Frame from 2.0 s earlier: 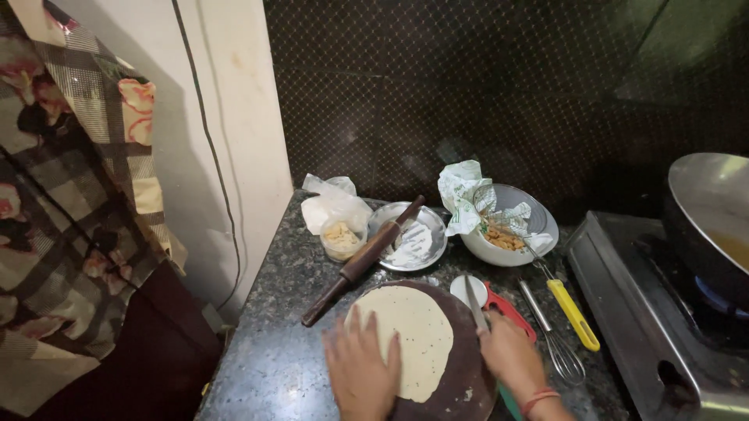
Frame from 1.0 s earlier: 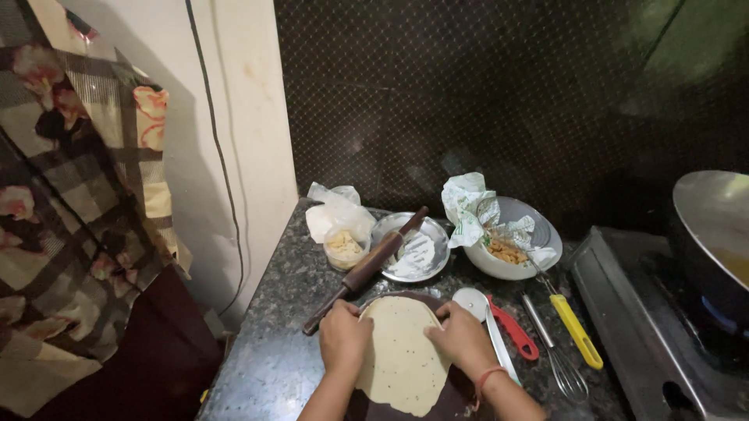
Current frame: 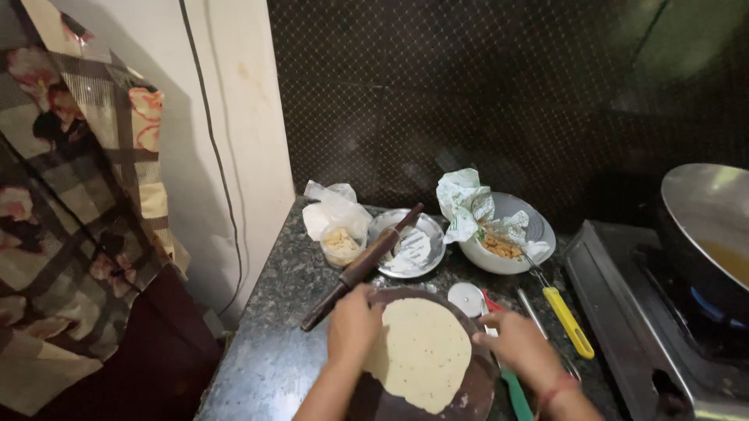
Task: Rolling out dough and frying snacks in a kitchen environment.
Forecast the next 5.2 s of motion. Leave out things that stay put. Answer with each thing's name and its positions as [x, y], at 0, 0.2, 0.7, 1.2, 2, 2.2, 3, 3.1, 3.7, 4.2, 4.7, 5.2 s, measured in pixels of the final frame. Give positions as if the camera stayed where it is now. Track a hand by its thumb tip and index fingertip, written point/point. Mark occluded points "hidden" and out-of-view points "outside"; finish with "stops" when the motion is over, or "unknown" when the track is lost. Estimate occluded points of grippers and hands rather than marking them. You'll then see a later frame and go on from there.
red-handled pizza cutter: [487, 306] [487, 306] [487, 306] [489, 311] [507, 334] [502, 362] [495, 357] [496, 359] [497, 366] [496, 367] [494, 367] [478, 373]
left hand: [388, 311]/[379, 297] [402, 332]/[386, 307] [462, 403]/[446, 345] [457, 391]/[438, 340] [417, 353]/[390, 320] [419, 354]/[389, 319] [392, 336]/[375, 313] [376, 333]/[358, 307] [381, 334]/[366, 309] [382, 334]/[369, 311] [357, 328]/[354, 308] [353, 329]/[353, 311]
right hand: [473, 336]/[478, 323] [433, 355]/[443, 321] [510, 326]/[517, 307] [496, 326]/[503, 315] [509, 337]/[505, 331] [506, 368]/[506, 365] [505, 362]/[503, 373] [505, 366]/[507, 378] [508, 370]/[510, 381] [505, 374]/[509, 381] [512, 375]/[506, 361] [502, 377]/[491, 363]

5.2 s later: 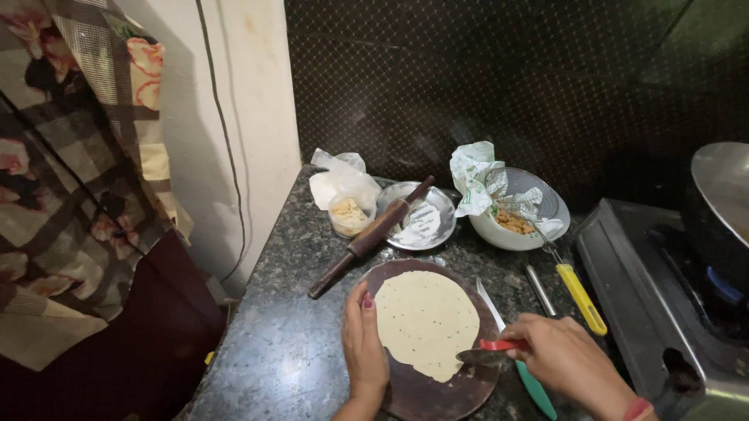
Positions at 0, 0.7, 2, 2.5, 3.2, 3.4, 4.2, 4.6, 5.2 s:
rolled dough sheet: [425, 323] [425, 323] [425, 323] [425, 323] [425, 323] [425, 323] [414, 320] [457, 285] [398, 309]
red-handled pizza cutter: [497, 347] [425, 344] [469, 383] stops
wide dough trimming: hidden hidden hidden hidden [430, 316] [394, 245] [340, 206] stops
left hand: [365, 301]/[365, 283] [347, 304]/[358, 288] [386, 308]/[369, 298] [378, 300]/[364, 301] [419, 296]/[432, 311] [389, 241]/[392, 240] [389, 290]/[369, 284] [389, 257]/[393, 278] [363, 257]/[395, 268]
right hand: [514, 353]/[503, 340] [449, 352]/[439, 339] [431, 367]/[435, 353] [402, 366]/[405, 357] [444, 282]/[441, 273] [447, 280]/[444, 271] [444, 297]/[442, 292] [468, 253]/[463, 245] [451, 327]/[450, 318]

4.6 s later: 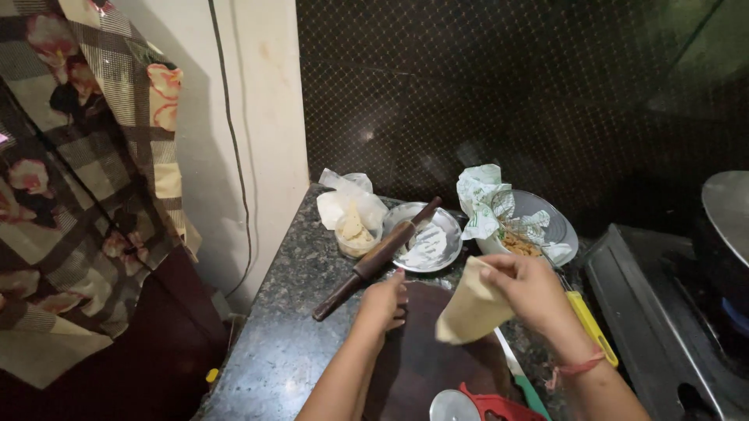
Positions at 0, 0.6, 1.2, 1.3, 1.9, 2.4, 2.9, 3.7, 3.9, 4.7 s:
rolled dough sheet: [473, 304] [412, 327] [448, 331] [447, 328] [438, 332] [439, 329] stops
red-handled pizza cutter: [481, 406] [481, 406] [481, 406] [481, 406] [481, 406] [481, 406] [481, 406] [481, 406] [481, 406] [507, 398]
left hand: [401, 274]/[404, 295] [376, 273]/[408, 285] [436, 288]/[451, 295] [432, 286]/[447, 295] [413, 335]/[392, 335] [413, 344]/[404, 351] [421, 299]/[396, 296] [424, 326]/[396, 317] [416, 328]/[381, 303] [456, 338]/[448, 301]
right hand: [482, 272]/[477, 263] [464, 346]/[463, 337] [484, 310]/[461, 309] [480, 317]/[467, 304] [469, 337]/[484, 313] [460, 322]/[475, 309] [459, 321]/[468, 321] [463, 332]/[469, 334] [468, 337]/[475, 344] [504, 410]/[503, 384]

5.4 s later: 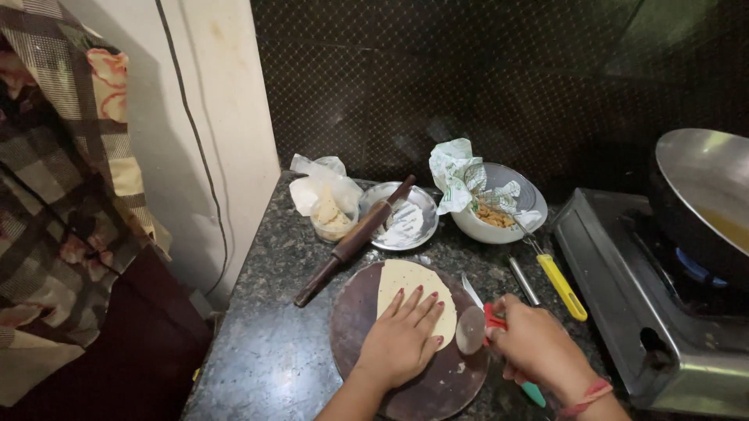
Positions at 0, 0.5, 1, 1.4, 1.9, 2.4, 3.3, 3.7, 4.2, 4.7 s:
red-handled pizza cutter: [490, 324] [475, 325] [462, 280] [458, 254] [449, 334] [451, 360] stops
thin dough trimming: hidden hidden hidden hidden hidden hidden [451, 308] [459, 295] hidden hidden
left hand: [439, 339]/[438, 304] [440, 344]/[436, 303] [438, 346]/[433, 304] [436, 343]/[432, 303] [367, 283]/[372, 265] [369, 282]/[373, 275] [383, 280]/[380, 274] [389, 270]/[379, 264] [398, 274]/[380, 267] [383, 295]/[373, 291]
right hand: [490, 331]/[494, 315] [477, 334]/[484, 342] [467, 288]/[477, 289] [464, 261]/[470, 275] [458, 328]/[447, 324] [450, 304]/[458, 292] [450, 313]/[454, 301] [457, 265]/[454, 271] [429, 287]/[438, 282] [437, 310]/[452, 308]

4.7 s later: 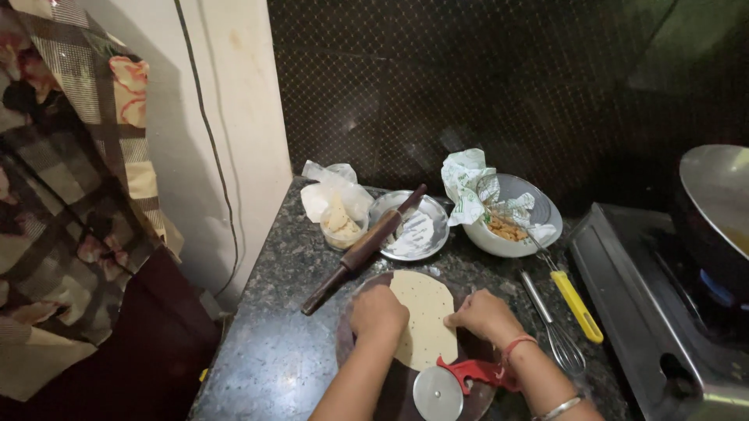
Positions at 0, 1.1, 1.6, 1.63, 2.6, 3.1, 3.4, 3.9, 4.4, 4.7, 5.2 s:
rolled dough sheet: [421, 320] [422, 315] [421, 317] [421, 318] [423, 314] [421, 316] [421, 314] [421, 308] [421, 294] [437, 283] [426, 347]
red-handled pizza cutter: [465, 378] [465, 378] [465, 378] [465, 378] [487, 335] [469, 328] [469, 331] [466, 331] [455, 331] [488, 280] [497, 327]
left hand: [396, 305]/[386, 300] [400, 324]/[387, 330] [404, 331]/[391, 338] [404, 332]/[390, 337] [414, 334]/[400, 335] [410, 337]/[411, 339] [410, 328]/[412, 330] [409, 319]/[418, 320] [413, 305]/[422, 308] [420, 276]/[427, 279] [393, 344]/[377, 341]
right hand: [449, 322]/[465, 320] [399, 192]/[391, 172] [425, 278]/[434, 270] [431, 292]/[443, 282] [469, 351]/[479, 335] [450, 346]/[464, 334] [449, 350]/[463, 347] [453, 349]/[463, 344] [440, 350]/[457, 326] [474, 288]/[480, 274] [480, 345]/[483, 331]

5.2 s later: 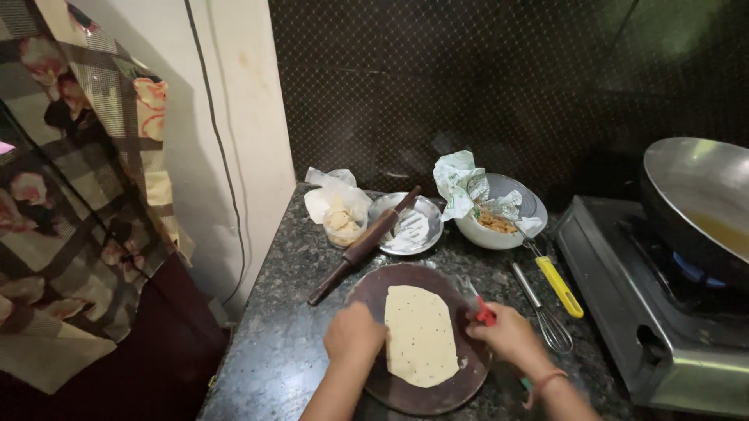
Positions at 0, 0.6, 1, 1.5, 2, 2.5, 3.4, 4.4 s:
rolled dough sheet: [420, 336] [421, 329] [419, 319] stops
red-handled pizza cutter: [482, 312] [448, 277] [466, 295] [481, 322] [477, 338] [468, 323] [447, 257] [475, 335]
left hand: [389, 334]/[375, 332] [406, 297]/[391, 283] [418, 297]/[412, 282] [446, 337]/[430, 300] [445, 347]/[433, 307] [444, 346]/[433, 306] [445, 345]/[431, 304] [427, 327]/[415, 297]
right hand: [470, 332]/[473, 320] [438, 294]/[446, 288] [462, 297]/[466, 292] [481, 333]/[478, 320] [478, 349]/[474, 324] [469, 334]/[471, 338] [449, 264]/[448, 272] [473, 336]/[470, 330]

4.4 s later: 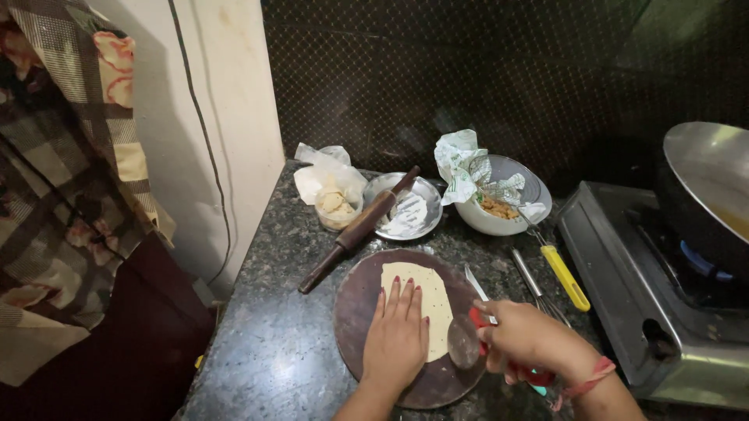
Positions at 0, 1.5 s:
red-handled pizza cutter: [479, 330] [445, 249]
right hand: [477, 331]/[473, 324] [447, 252]/[447, 261]

